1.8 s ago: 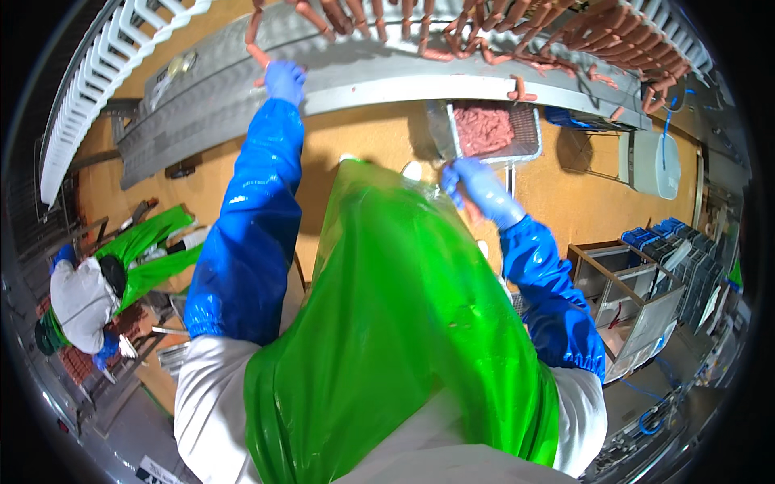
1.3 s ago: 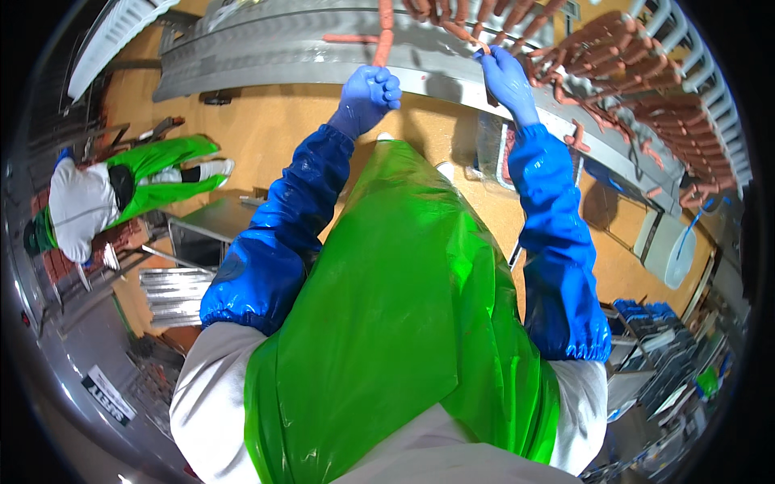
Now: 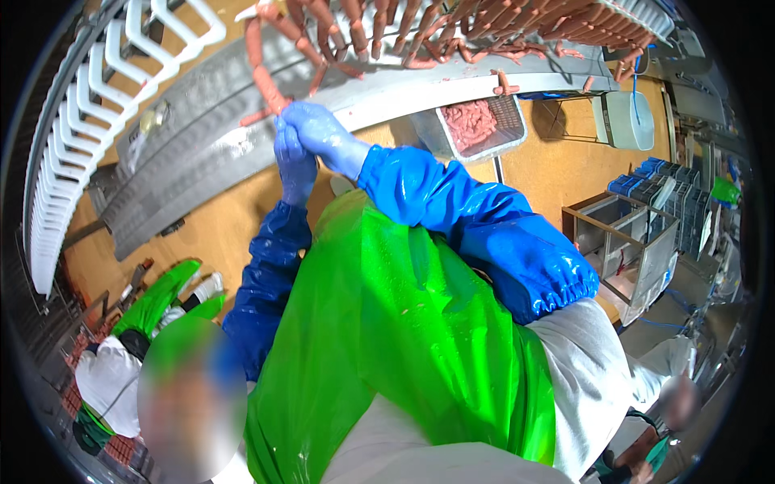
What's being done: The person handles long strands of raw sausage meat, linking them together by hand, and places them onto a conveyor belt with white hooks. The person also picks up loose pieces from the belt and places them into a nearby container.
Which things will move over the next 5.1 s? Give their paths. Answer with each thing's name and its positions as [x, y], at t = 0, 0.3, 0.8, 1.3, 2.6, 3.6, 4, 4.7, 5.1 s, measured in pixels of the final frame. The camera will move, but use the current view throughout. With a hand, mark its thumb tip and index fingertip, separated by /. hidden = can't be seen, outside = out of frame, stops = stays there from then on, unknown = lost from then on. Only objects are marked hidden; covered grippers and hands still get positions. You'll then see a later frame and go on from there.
linked sausage strand: [262, 79] [276, 62] [302, 34] [182, 155] [300, 37] [307, 49] [324, 44] stops
linked sausage strand: hidden hidden hidden hidden hidden hidden [382, 30] [374, 60] [375, 57]
left hand: [304, 127]/[302, 124] [306, 138]/[311, 145] [413, 134]/[407, 103] [193, 123]/[188, 121] [325, 34]/[327, 34] [254, 0]/[277, 6] [325, 96]/[341, 102] [383, 105]/[384, 109] [398, 119]/[393, 129]
right hand: [284, 114]/[276, 126] [298, 87]/[297, 98] [324, 52]/[332, 56] [186, 73]/[201, 67] [306, 53]/[302, 47] [282, 30]/[275, 35] [377, 35]/[393, 26] [401, 97]/[384, 105] [391, 95]/[388, 104]

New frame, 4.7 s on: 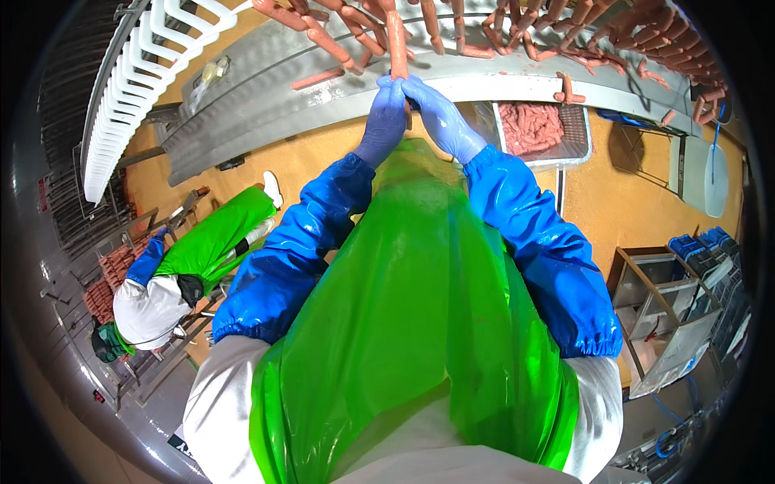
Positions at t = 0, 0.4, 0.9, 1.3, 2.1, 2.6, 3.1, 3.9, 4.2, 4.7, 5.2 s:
linked sausage strand: [396, 42] [400, 39] [443, 12] outside [393, 31] [394, 12] outside [367, 19] [453, 17] outside [385, 24]
left hand: [403, 90]/[408, 94] [419, 107]/[416, 116] [421, 137]/[421, 141] [391, 74]/[393, 61] [392, 89]/[409, 90] [396, 64]/[386, 46] [382, 19]/[388, 28] outside [446, 2]/[446, 4] outside [418, 55]/[414, 54]
right hand: [410, 84]/[394, 91] [408, 80]/[402, 89] [464, 41]/[456, 54] [390, 35]/[417, 30] [409, 88]/[398, 100] [402, 0]/[381, 14] [383, 12]/[374, 10] [396, 58]/[407, 58] [489, 116]/[489, 122] [499, 72]/[495, 75] [519, 120]/[516, 100]

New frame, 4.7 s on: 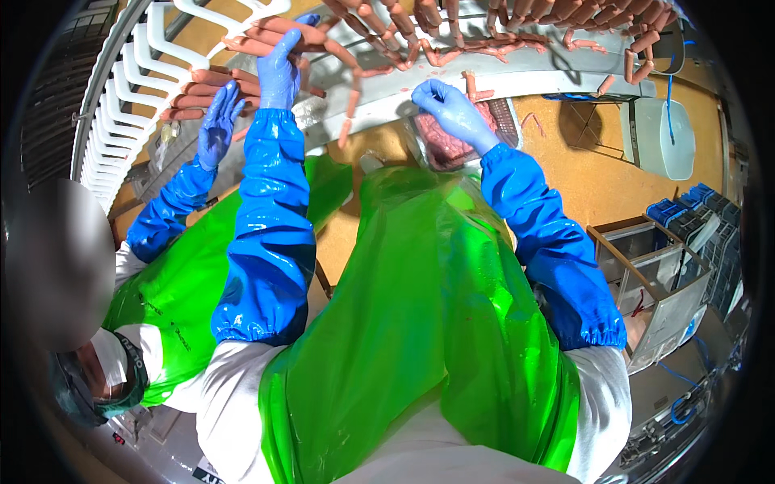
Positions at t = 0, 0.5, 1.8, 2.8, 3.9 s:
linked sausage strand: [297, 36] [289, 103] [494, 103] [416, 104] [465, 58]
left hand: [292, 34]/[290, 27] [318, 123]/[318, 119] [440, 63]/[446, 69] [454, 64]/[457, 80] [445, 79]/[446, 90]
right hand: [419, 97]/[419, 98] [434, 150]/[432, 127] [659, 153]/[654, 151] [523, 117]/[526, 117] [582, 88]/[586, 72]

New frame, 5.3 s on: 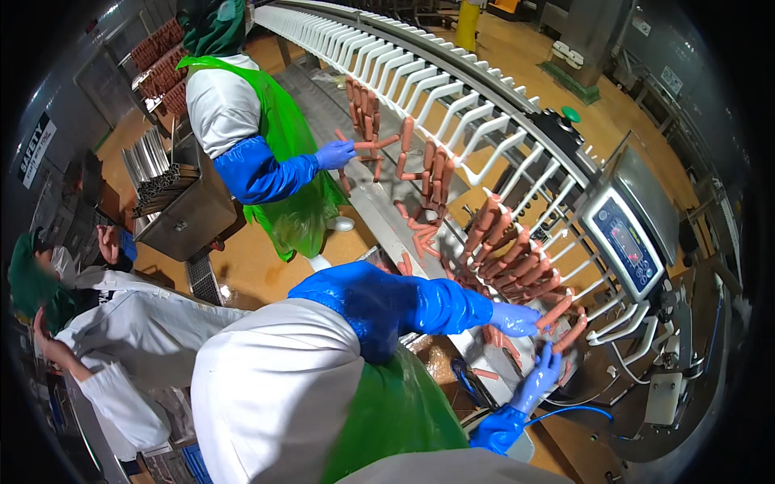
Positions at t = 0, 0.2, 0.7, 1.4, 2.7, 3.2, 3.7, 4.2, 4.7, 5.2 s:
linked sausage strand: [562, 322] [553, 327] [568, 321] [542, 296] [561, 323] [530, 332] [559, 313] stops
loose sausage pieces: hidden hidden hidden hidden [564, 339] [564, 339] [564, 339] [561, 327] [455, 333] [406, 292]
left hand: [539, 330]/[541, 325] [528, 335]/[527, 331] [557, 323]/[563, 308] [493, 303]/[484, 306] [523, 347]/[531, 336] [509, 315]/[500, 313] [390, 327]/[386, 325] [311, 312]/[304, 310] [444, 329]/[459, 319] [406, 282]/[409, 283]
right hand: [549, 349]/[548, 344] [539, 340]/[540, 328] [557, 322]/[556, 314] [518, 295]/[514, 307] [542, 338]/[545, 335] [533, 383]/[531, 377] [478, 340]/[478, 344] [555, 331]/[558, 333] [453, 340]/[450, 334] [414, 290]/[411, 290]

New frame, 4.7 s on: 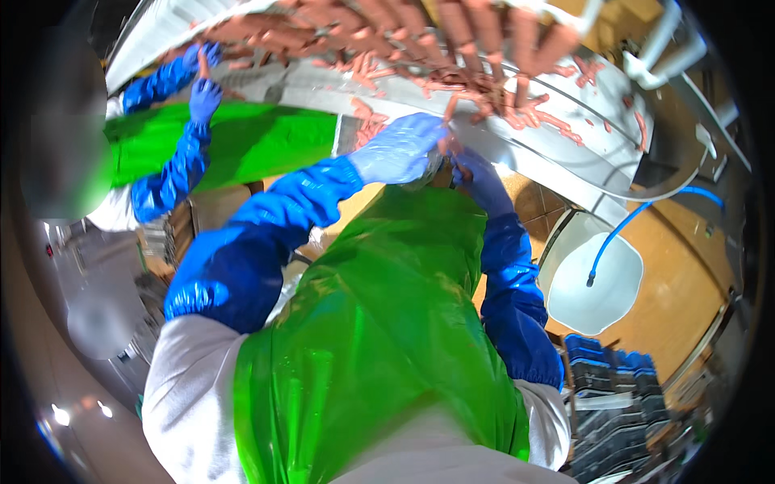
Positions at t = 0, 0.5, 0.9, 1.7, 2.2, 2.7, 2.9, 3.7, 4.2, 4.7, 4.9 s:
loose sausage pieces: [453, 151] [355, 149] [323, 132] hidden hidden hidden hidden hidden hidden hidden hidden
long linked sausage strand: [334, 25] [334, 25] [334, 25] hidden hidden hidden hidden outside [345, 68] [288, 75] [297, 78]
left hand: [426, 158]/[438, 135] [348, 139]/[354, 136] [322, 133]/[327, 131] [360, 126]/[366, 109] [543, 251]/[566, 246] [578, 316]/[570, 322] [576, 304]/[578, 298] [375, 16]/[383, 9] [363, 56]/[374, 63] outside/[297, 18] [279, 24]/[338, 21]
right hand: [459, 159]/[455, 153] [351, 143]/[355, 143] [325, 136]/[328, 127] [565, 333]/[582, 321] [496, 401]/[494, 401] [563, 318]/[567, 306] [603, 297]/[603, 289] [339, 82]/[345, 78] outside/[332, 12] [319, 98]/[354, 55] [326, 101]/[322, 101]

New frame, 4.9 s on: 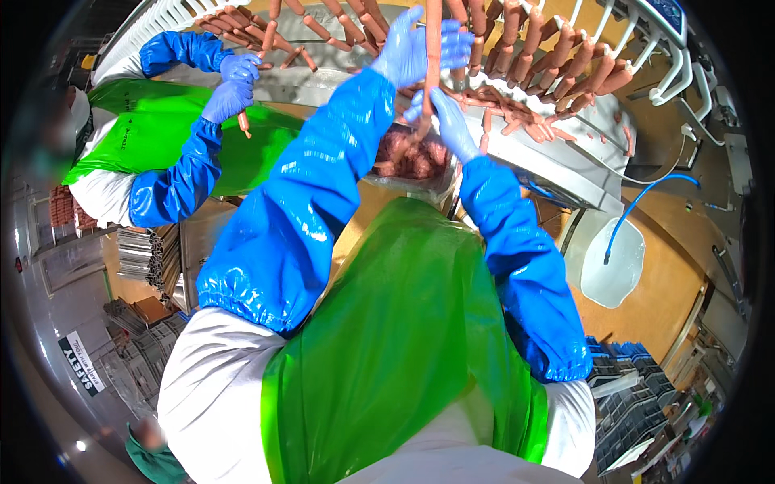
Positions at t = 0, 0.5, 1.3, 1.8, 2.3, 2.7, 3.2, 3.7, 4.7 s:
long linked sausage strand: [432, 60] [461, 82] [455, 90] [490, 119] [480, 131] [481, 143] [484, 157] [505, 148] [490, 174]
left hand: [417, 8]/[461, 26] [457, 42]/[457, 54] [458, 44]/[475, 42] [477, 66]/[505, 72] [481, 98]/[489, 113] [486, 108]/[501, 111] [476, 112]/[489, 99] [509, 146]/[518, 165] [488, 145]/[495, 129]
right hand: [432, 92]/[416, 94] [479, 108]/[481, 104] [478, 147]/[469, 153] [502, 163]/[507, 162] [492, 152]/[482, 147] [479, 169]/[482, 161] [504, 216]/[504, 210] [517, 189]/[505, 173] [517, 217]/[504, 226]

